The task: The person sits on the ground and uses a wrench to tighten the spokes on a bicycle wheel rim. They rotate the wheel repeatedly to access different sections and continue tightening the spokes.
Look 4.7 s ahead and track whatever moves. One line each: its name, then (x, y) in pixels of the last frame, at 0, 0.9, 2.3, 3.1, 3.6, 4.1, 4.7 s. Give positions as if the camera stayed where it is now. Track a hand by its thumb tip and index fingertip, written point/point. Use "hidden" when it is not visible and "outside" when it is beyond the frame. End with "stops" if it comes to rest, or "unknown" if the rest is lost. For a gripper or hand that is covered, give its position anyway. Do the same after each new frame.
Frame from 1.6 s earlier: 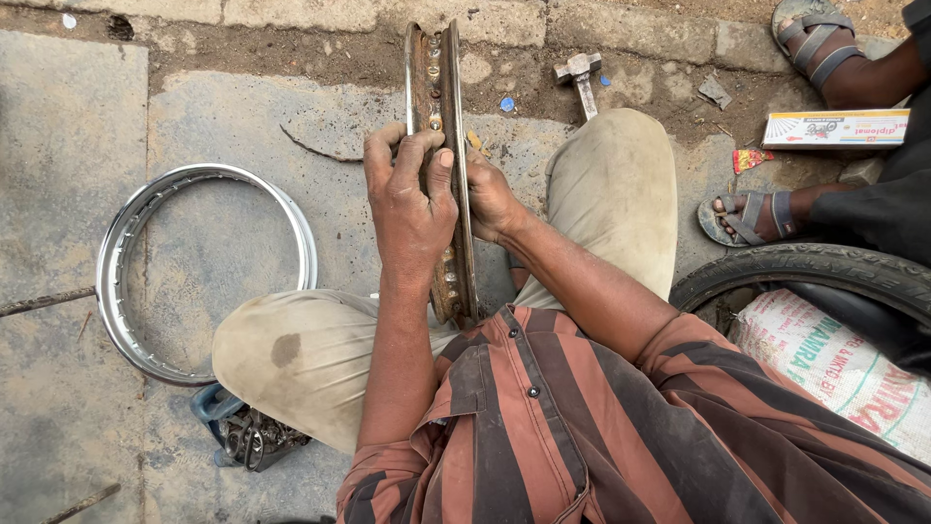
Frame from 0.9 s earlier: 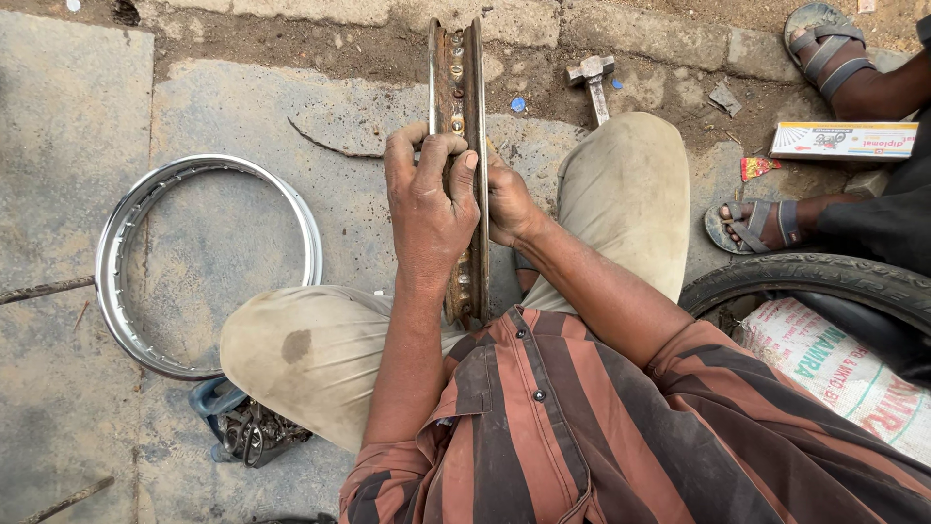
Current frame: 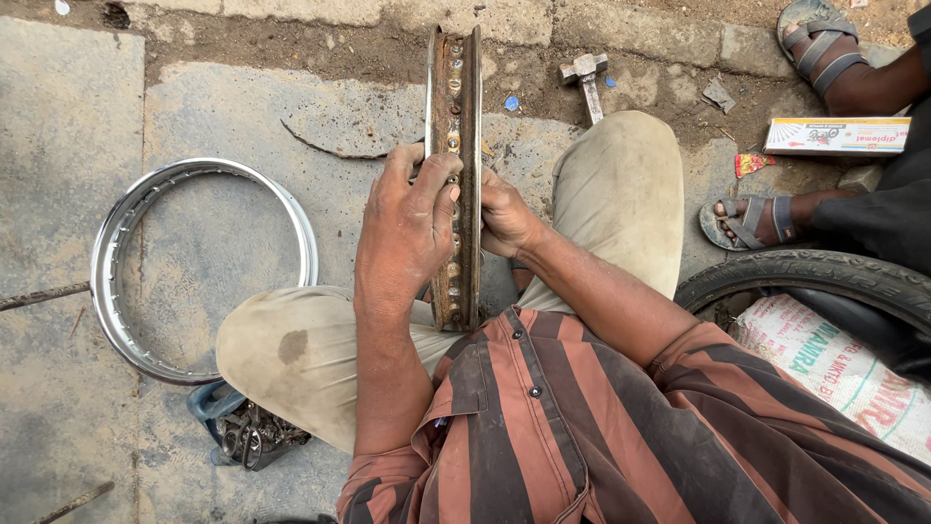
rusty spoked wheel: (455, 176) (454, 189) (460, 194) (443, 189) (458, 184) (451, 171) (462, 166)
flat steel spoke wrench: hidden hidden hidden hidden hidden (552, 162) (494, 103)
left hand: (456, 190)/(452, 168) (457, 191)/(449, 174) (453, 195)/(447, 182) (359, 379)/(358, 370) (222, 250)/(230, 245) (409, 125)/(429, 109) (456, 119)/(447, 131)
right hand: (454, 183)/(439, 178) (455, 197)/(450, 191) (454, 208)/(448, 197) (450, 212)/(446, 209) (452, 200)/(443, 200) (522, 134)/(516, 143) (449, 123)/(467, 75)

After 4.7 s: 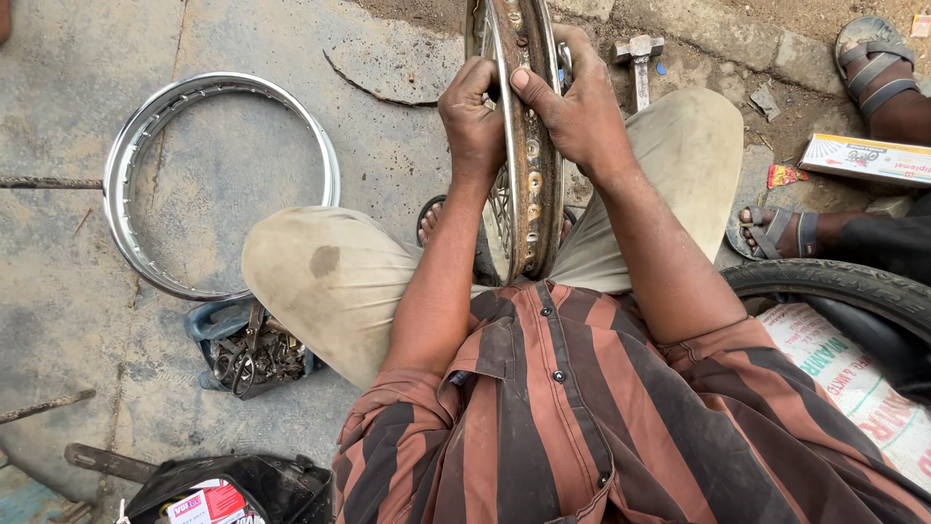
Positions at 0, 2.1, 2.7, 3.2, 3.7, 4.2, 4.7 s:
rusty spoked wheel: (516, 128) (434, 110) (424, 66) (434, 77) (455, 94) (444, 124) (459, 143)
flat steel spoke wrench: (564, 65) hidden hidden hidden (595, 19) (509, 72) (445, 131)
left hand: (520, 77)/(508, 89) (336, 60)/(336, 75) (359, 31)/(368, 45) (364, 37)/(366, 50) (367, 44)/(370, 58) (353, 113)/(361, 123) (357, 117)/(371, 132)
right hand: (515, 78)/(541, 32) (552, 188)/(549, 180) (537, 209)/(534, 198) (534, 216)/(532, 207) (583, 27)/(585, 27) (513, 75)/(506, 74) (445, 134)/(445, 128)

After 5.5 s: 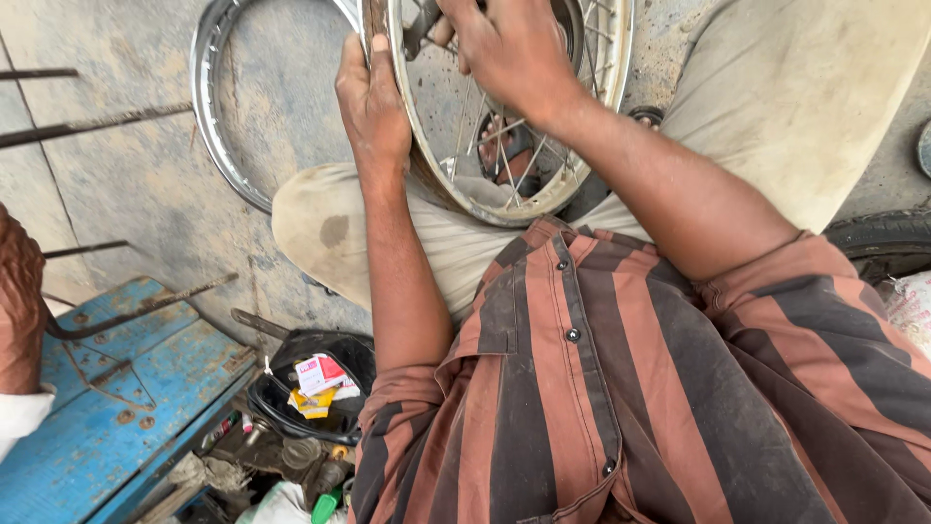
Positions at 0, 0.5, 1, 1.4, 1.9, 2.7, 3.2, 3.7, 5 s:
rusty spoked wheel: (502, 61) (544, 97) (639, 50) (646, 41) (646, 29) (638, 37) (640, 36) (652, 32) (636, 22)
flat steel spoke wrench: (426, 20) outside outside outside outside outside outside outside outside
left hand: (374, 37)/(390, 52) (450, 53)/(499, 27) (667, 22)/outside outside/(647, 0) outside (676, 13)/outside (672, 38)/outside outside (687, 15)/outside
right hand: outside/(443, 12) outside unknown

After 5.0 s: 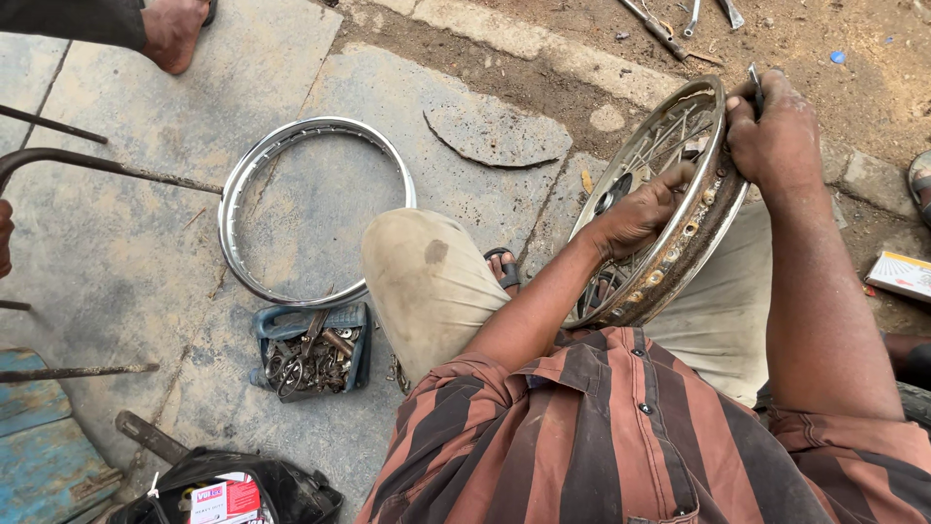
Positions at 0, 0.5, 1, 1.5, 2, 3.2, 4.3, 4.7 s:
flat steel spoke wrench: (756, 90) (735, 115) (711, 142) (686, 171) (686, 166) (684, 167) (686, 168) (678, 176)
left hand: (693, 205)/(707, 179) (682, 205)/(690, 173) (677, 196)/(687, 146) (645, 173)/(662, 167) (651, 169)/(671, 161) (643, 170)/(662, 163) (650, 175)/(665, 168) (647, 178)/(661, 169)

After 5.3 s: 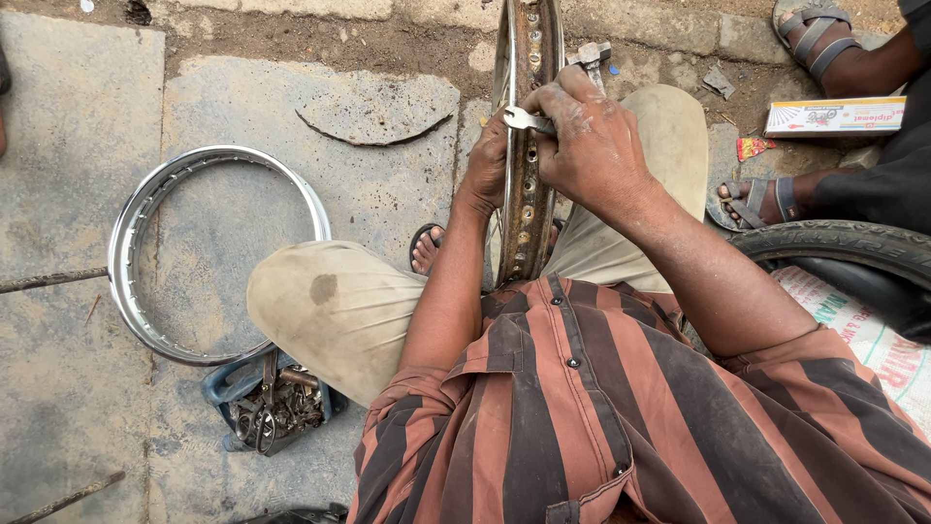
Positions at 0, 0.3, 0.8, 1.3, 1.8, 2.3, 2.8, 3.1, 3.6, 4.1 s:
flat steel spoke wrench: (543, 124) (547, 121) (542, 126) (545, 126) (545, 116) (549, 83) (539, 98) (544, 98) (557, 99) (554, 101)
left hand: (524, 127)/(540, 107) (525, 125)/(538, 107) (524, 126)/(535, 107) (526, 126)/(536, 109) (500, 110)/(518, 112) (272, 218)/(283, 252) (362, 369)/(347, 363) (260, 300)/(262, 296) (525, 136)/(530, 111) (524, 121)/(525, 116)
right hand: (539, 130)/(539, 110) (542, 132)/(539, 109) (543, 129)/(538, 111) (546, 132)/(541, 112) (546, 115)/(543, 105) (544, 98)/(541, 78) (543, 108)/(537, 92) (546, 104)/(547, 91) stops

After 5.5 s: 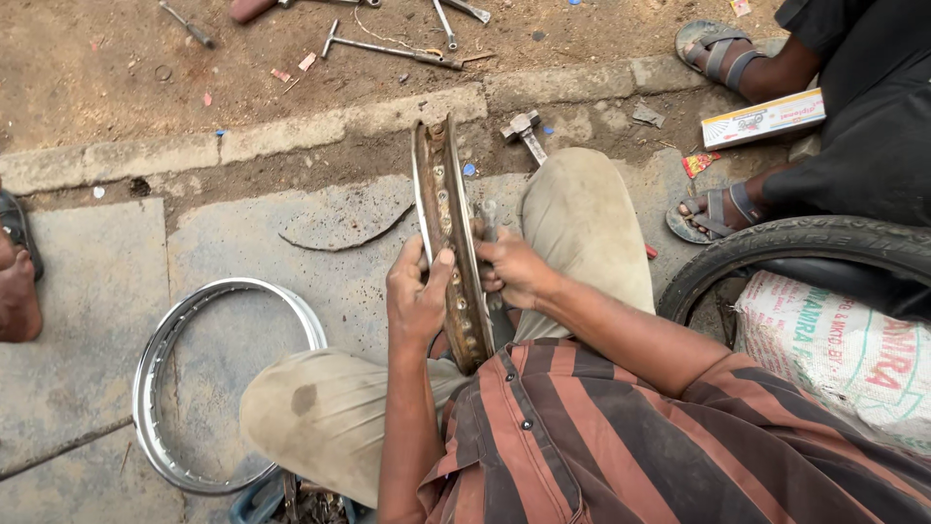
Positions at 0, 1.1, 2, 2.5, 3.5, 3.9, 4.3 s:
rusty spoked wheel: (452, 245) (413, 260) (421, 265) (422, 265) (410, 263) (423, 262) (432, 265)
flat steel spoke wrench: (490, 233) (465, 245) (493, 254) (446, 261) (432, 254) stops
left hand: (448, 253)/(448, 253) (350, 251)/(368, 266) (369, 256)/(389, 245) (367, 261)/(381, 241) (344, 261)/(351, 263) (350, 256)/(355, 258) (364, 257)/(366, 255)
right hand: (465, 240)/(461, 235) (434, 247)/(423, 252) (488, 251)/(472, 254) (428, 270)/(425, 264) unknown

